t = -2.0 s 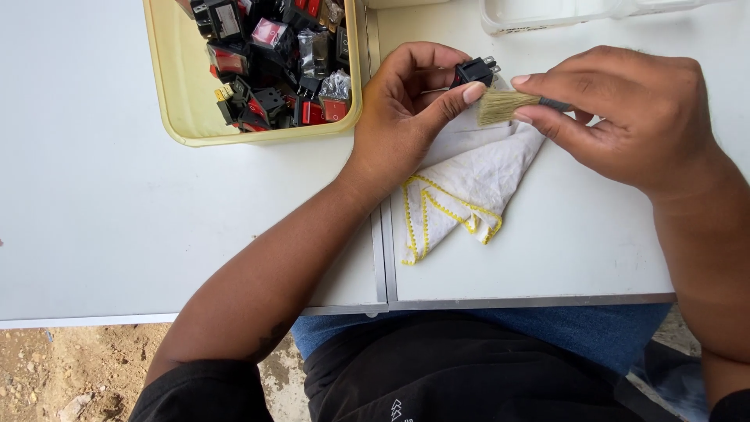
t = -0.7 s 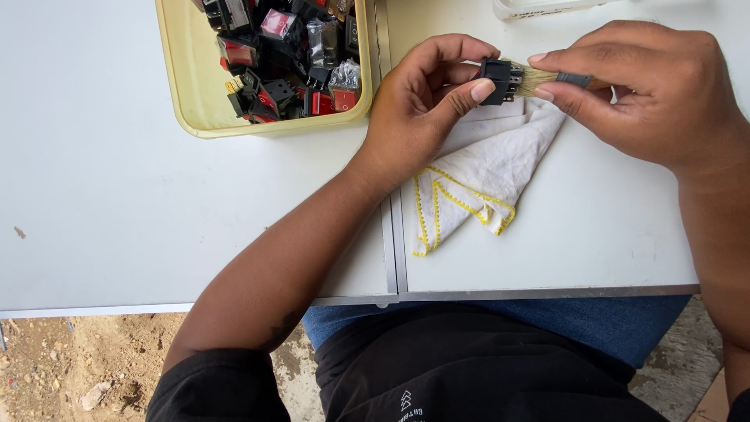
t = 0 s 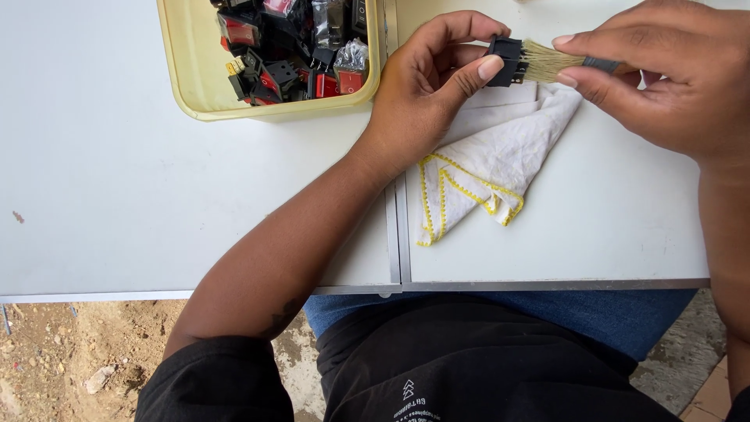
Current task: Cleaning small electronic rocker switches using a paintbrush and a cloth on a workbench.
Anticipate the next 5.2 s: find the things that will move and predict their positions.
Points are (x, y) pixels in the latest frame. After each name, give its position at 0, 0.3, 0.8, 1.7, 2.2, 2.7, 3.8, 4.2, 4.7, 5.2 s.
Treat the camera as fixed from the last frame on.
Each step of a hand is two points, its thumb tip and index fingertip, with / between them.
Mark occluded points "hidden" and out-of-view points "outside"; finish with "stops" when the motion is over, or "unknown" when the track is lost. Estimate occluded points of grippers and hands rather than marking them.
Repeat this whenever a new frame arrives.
black double rocker switch: (505, 61) (510, 58) (521, 79) (522, 72) (518, 73) (527, 76) (511, 64) (517, 61) (517, 56) (513, 50)
wooden-handled paintbrush: (599, 64) (636, 35) (603, 48) (610, 39) (627, 21) (596, 43) (608, 44) (590, 50) (607, 58) (574, 96)
left hand: (497, 64)/(498, 34) (500, 61)/(499, 31) (508, 86)/(509, 48) (505, 78)/(508, 41) (515, 83)/(510, 46) (522, 95)/(512, 55) (517, 85)/(506, 46) (503, 76)/(503, 33) (509, 74)/(503, 35) (508, 61)/(494, 32)
right hand: (562, 61)/(573, 32) (598, 41)/(604, 10) (567, 44)/(576, 23) (574, 37)/(586, 10) (590, 19)/outside (565, 30)/(579, 9) (565, 39)/(579, 17) (555, 46)/(565, 21) (571, 64)/(582, 31) (541, 92)/(559, 69)

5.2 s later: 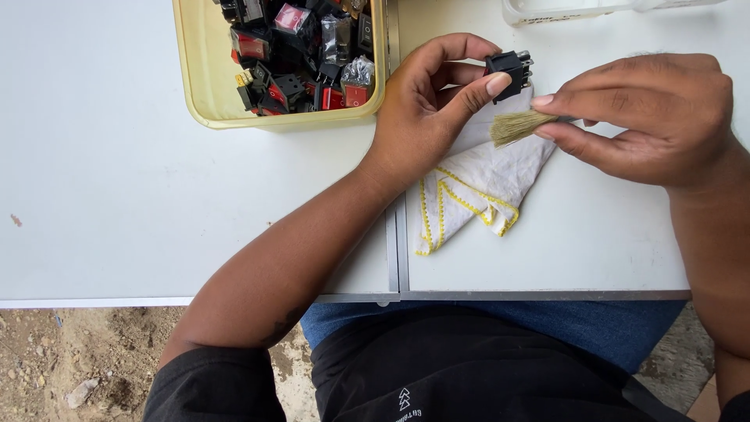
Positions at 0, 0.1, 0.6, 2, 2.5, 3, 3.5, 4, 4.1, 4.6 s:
black double rocker switch: (507, 73) (500, 67) (497, 61) (508, 82) (501, 97) (501, 93) (498, 103) stops
wooden-handled paintbrush: (564, 116) (581, 81) (589, 57) (613, 59) (586, 83) (616, 52) (592, 102) (590, 81) (601, 84) (580, 97)
left hand: (503, 82)/(490, 56) (501, 78)/(486, 56) (490, 65)/(478, 57) (508, 104)/(510, 53) (514, 118)/(514, 73) (510, 114)/(505, 50) (502, 124)/(512, 58) (492, 118)/(514, 82) (498, 117)/(514, 79) (511, 122)/(509, 86)
right hand: (534, 111)/(550, 91) (544, 73)/(565, 56) (542, 54)/(568, 39) (567, 56)/(589, 32) (550, 82)/(566, 53) (568, 50)/(588, 26) (548, 94)/(571, 65) (542, 77)/(572, 56) (550, 80)/(580, 56) (541, 94)/(565, 65)

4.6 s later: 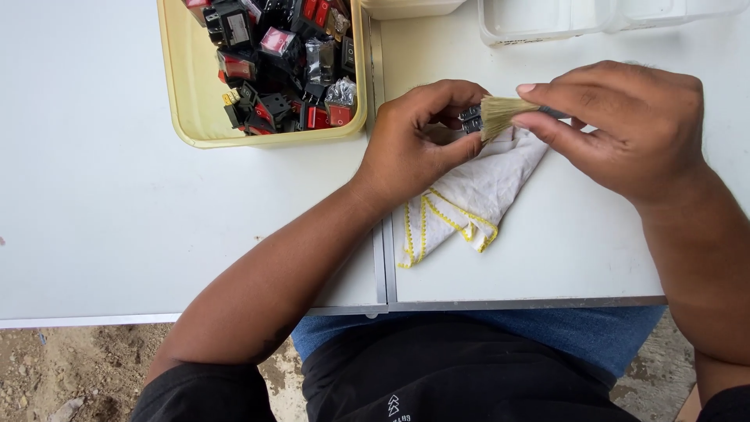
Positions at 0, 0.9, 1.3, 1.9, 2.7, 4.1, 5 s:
black double rocker switch: (472, 120) (484, 107) (482, 113) (484, 102) (488, 107) (491, 101) (489, 108)
wooden-handled paintbrush: (551, 113) (600, 73) (556, 109) (549, 104) (564, 96) (564, 106) (590, 71)
left hand: (487, 136)/(484, 103) (492, 128)/(491, 85) (486, 139)/(495, 94) (490, 132)/(489, 76) (494, 135)/(486, 84) (490, 122)/(492, 77) (488, 126)/(495, 86)
right hand: (515, 109)/(536, 83) (543, 79)/(569, 48) (503, 119)/(529, 85) (494, 118)/(521, 80) (523, 94)/(540, 72) (539, 114)/(546, 96) (549, 70)/(561, 40)

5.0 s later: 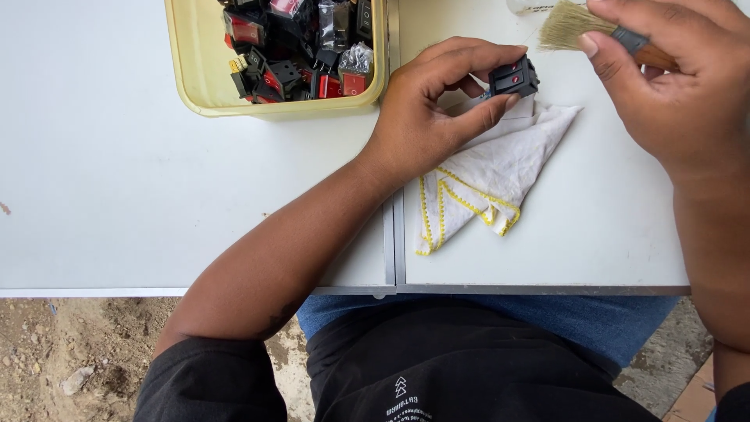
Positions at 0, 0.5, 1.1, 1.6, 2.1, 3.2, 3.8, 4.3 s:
black double rocker switch: (513, 79) (530, 72) (528, 77) (535, 87) (529, 74) (529, 77) (534, 78) (533, 94)
wooden-handled paintbrush: (627, 40) (591, 91) (598, 84) (598, 101) (639, 57) (625, 109) (625, 114) (617, 123)
left hand: (511, 99)/(522, 54) (520, 105)/(531, 50) (535, 122)/(537, 50) (527, 108)/(532, 64) (513, 97)/(528, 42) (513, 104)/(526, 48) (514, 107)/(525, 49) (526, 120)/(534, 64)
right hand: (581, 39)/(598, 5) (518, 106)/(549, 49) (534, 92)/(563, 40) (532, 93)/(567, 51) (603, 59)/(602, 23) (522, 116)/(565, 53) (515, 115)/(566, 56) (527, 116)/(561, 69)

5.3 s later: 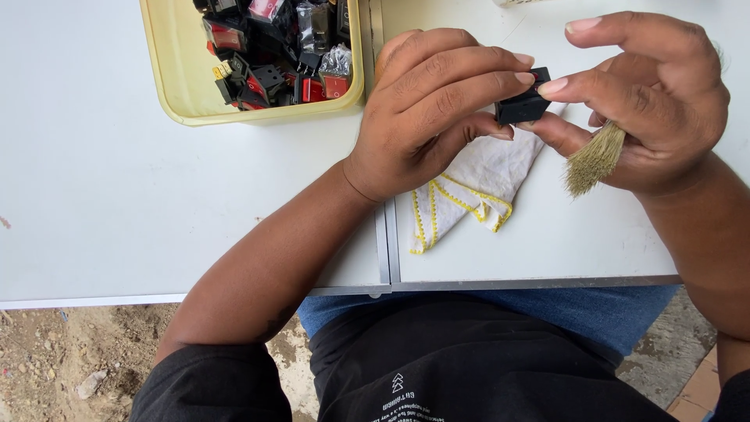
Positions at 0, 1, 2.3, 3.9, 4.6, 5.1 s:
black double rocker switch: (523, 101) (523, 95) (526, 101) (511, 74) (518, 89) (500, 99)
wooden-handled paintbrush: (609, 138) (609, 120) (618, 136) (629, 64) (604, 129) (591, 93)
left hand: (507, 117)/(523, 76) (503, 114)/(515, 87) (514, 129)/(504, 60) (502, 104)/(497, 50) (509, 120)/(508, 79) (504, 121)/(505, 76)
right hand: (527, 120)/(556, 88) (525, 123)/(588, 64) (532, 131)/(567, 89) (555, 146)/(593, 52) (507, 117)/(545, 79) (544, 104)/(566, 75)

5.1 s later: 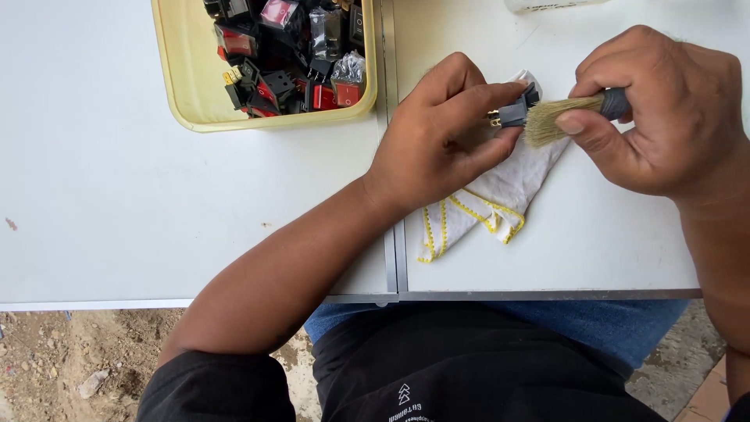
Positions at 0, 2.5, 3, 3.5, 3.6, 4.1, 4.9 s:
wooden-handled paintbrush: (609, 104) hidden hidden outside (668, 46) (597, 120) (570, 125)
left hand: (519, 131)/(522, 86) (514, 116)/(529, 105) (506, 126)/(522, 110) (520, 133)/(531, 114) (519, 130)/(532, 113) (518, 136)/(530, 114) (504, 138)/(539, 101)

